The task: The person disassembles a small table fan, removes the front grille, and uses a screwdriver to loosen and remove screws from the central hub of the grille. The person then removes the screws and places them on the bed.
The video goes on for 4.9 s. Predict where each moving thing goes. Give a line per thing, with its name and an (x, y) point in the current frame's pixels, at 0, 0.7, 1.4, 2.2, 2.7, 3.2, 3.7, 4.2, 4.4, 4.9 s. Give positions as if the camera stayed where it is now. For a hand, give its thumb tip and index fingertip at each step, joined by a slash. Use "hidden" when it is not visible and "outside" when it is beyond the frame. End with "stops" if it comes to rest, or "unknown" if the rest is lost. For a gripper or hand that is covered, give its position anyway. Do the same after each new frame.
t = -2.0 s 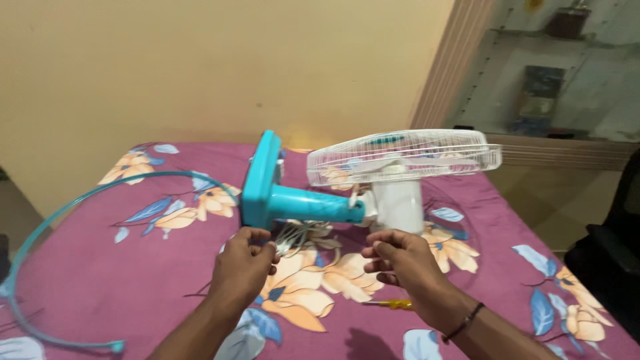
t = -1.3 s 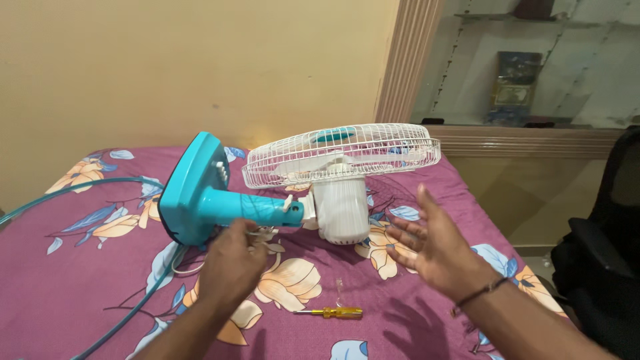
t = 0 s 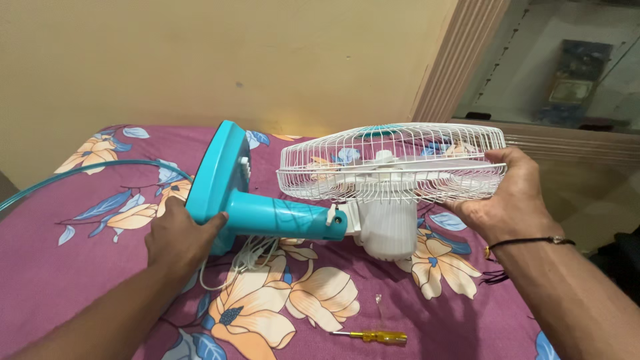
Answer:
teal and white table fan: (335, 220) (342, 227) (342, 232) (340, 233) (342, 241) (340, 249) (335, 223) (331, 224) (333, 227) (334, 235)
white front grille with teal hub: (387, 139) (369, 142) (374, 144) (370, 139) (369, 136) (372, 141) (410, 111) (432, 126) (443, 119) (507, 88)
left hand: (226, 217)/(183, 211) (232, 218)/(194, 217) (243, 206)/(202, 180) (286, 249)/(283, 198) (284, 247)/(292, 211) (307, 258)/(320, 206) (304, 245)/(302, 204) (304, 255)/(306, 208) (305, 256)/(299, 208) (268, 293)/(256, 246)
right hand: (487, 155)/(464, 156) (485, 153)/(455, 152) (546, 112)/(561, 129) (443, 130)/(454, 154) (438, 107)/(436, 120) (446, 105)/(443, 113) (502, 74)/(485, 82) (538, 85)/(521, 95) (550, 76)/(527, 83) outside

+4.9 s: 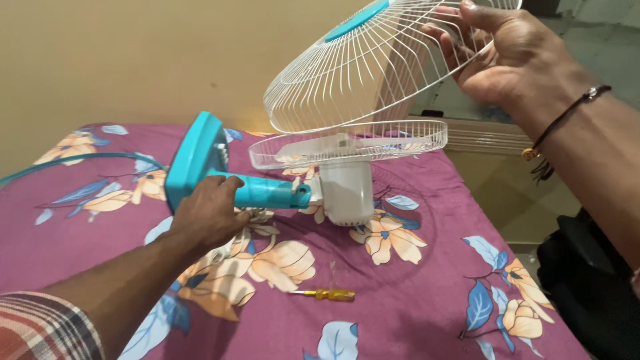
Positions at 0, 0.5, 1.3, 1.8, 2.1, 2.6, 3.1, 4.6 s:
white front grille with teal hub: (372, 50) (329, 179) outside outside outside (248, 358) (253, 348) (253, 348)
left hand: (248, 215)/(238, 184) (203, 310)/(193, 266) outside outside outside outside (154, 251)/(117, 232) (213, 181)/(195, 171)
right hand: (467, 1)/(444, 10) (555, 94)/(495, 92) outside outside outside/(406, 344) (352, 292)/(364, 278) (363, 221)/(371, 217) (326, 204)/(350, 187)

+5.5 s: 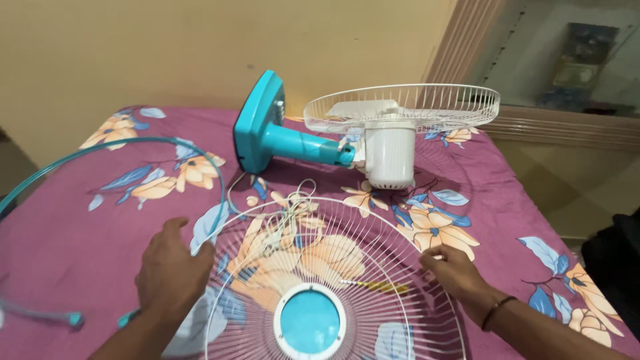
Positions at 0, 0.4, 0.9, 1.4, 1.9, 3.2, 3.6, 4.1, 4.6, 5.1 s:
white front grille with teal hub: (310, 319) (305, 318) (269, 336) (272, 341) (345, 315) (361, 311) (358, 302) (368, 312) (380, 312) (373, 311)
yellow screwdriver: (380, 286) (380, 286) (380, 286) (390, 287) (468, 274) (432, 308) (437, 300) (474, 314) (471, 327) (446, 331)
left hand: (208, 248)/(180, 224) outside/(131, 348) outside outside (210, 357)/(195, 325) (273, 312)/(277, 283) (288, 350)/(294, 314) (309, 356)/(301, 321) outside/(328, 338) (355, 353)/(330, 298)
right hand: (423, 259)/(423, 261) (439, 277)/(425, 291) (417, 284)/(407, 262) (420, 283)/(414, 280) (487, 272)/(481, 262) (449, 312)/(448, 303) (463, 301)/(453, 296) (486, 304)/(470, 289) (477, 313)/(467, 307) (455, 308)/(448, 310)

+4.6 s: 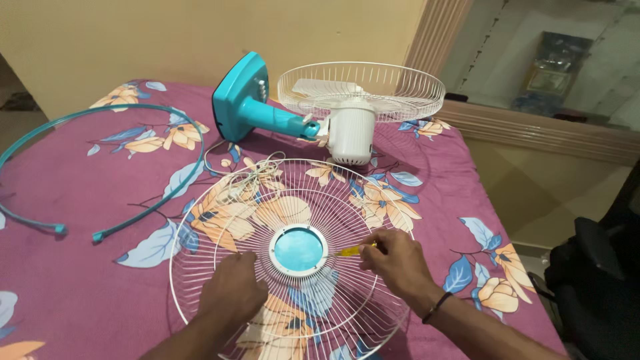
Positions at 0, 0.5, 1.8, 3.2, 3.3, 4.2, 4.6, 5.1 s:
yellow screwdriver: (350, 251) (335, 256) (324, 256) (313, 252) (312, 252) (307, 252) (316, 251) (319, 258)
left hand: (261, 285)/(250, 264) (272, 279)/(261, 238) (256, 300)/(253, 248) (253, 305)/(251, 252) (253, 305)/(252, 251) (252, 308)/(253, 253) (249, 303)/(251, 254) (248, 300)/(250, 260)
right hand: (365, 247)/(362, 246) (350, 244)/(349, 249) (341, 247)/(343, 251) (326, 239)/(331, 250) (326, 240)/(332, 251) (321, 239)/(310, 240) (328, 243)/(325, 240) (330, 244)/(335, 255)

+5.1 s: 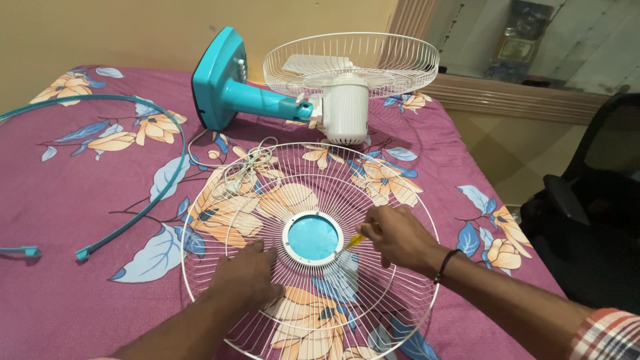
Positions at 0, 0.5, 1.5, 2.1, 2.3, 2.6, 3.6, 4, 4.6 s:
left hand: (280, 294)/(271, 252) (278, 292)/(271, 250) (277, 295)/(271, 251) (274, 302)/(274, 256) (269, 308)/(266, 267) (268, 310)/(264, 270) (271, 292)/(261, 251) (270, 285)/(261, 244) (300, 266)/(289, 235)
right hand: (362, 225)/(366, 236) (359, 222)/(363, 232) (358, 234)/(360, 235) (366, 227)/(368, 229) (370, 231)/(372, 232) (369, 227)/(375, 230) (355, 223)/(362, 227) (348, 221)/(354, 228) (357, 231)/(354, 231)

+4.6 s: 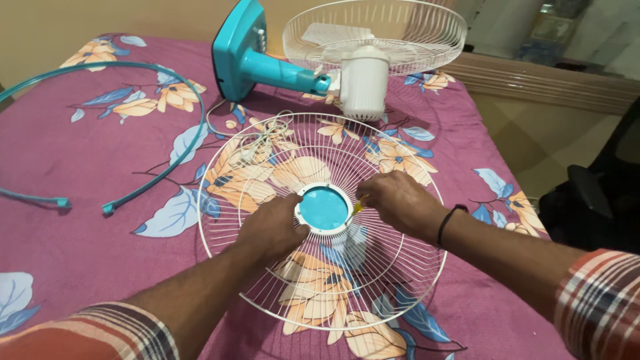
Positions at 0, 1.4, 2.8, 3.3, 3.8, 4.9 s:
yellow screwdriver: (356, 209) (367, 213) (376, 211) (364, 205) stops
left hand: (306, 231)/(297, 202) (292, 237)/(283, 208) (299, 254)/(287, 230) (300, 255)/(287, 232) (293, 251)/(285, 228) (289, 253)/(284, 228)
right hand: (363, 200)/(361, 200) (379, 205)/(379, 215) (385, 202)/(385, 210) (369, 194)/(374, 202) (362, 198)/(369, 205) (377, 199)/(352, 202)

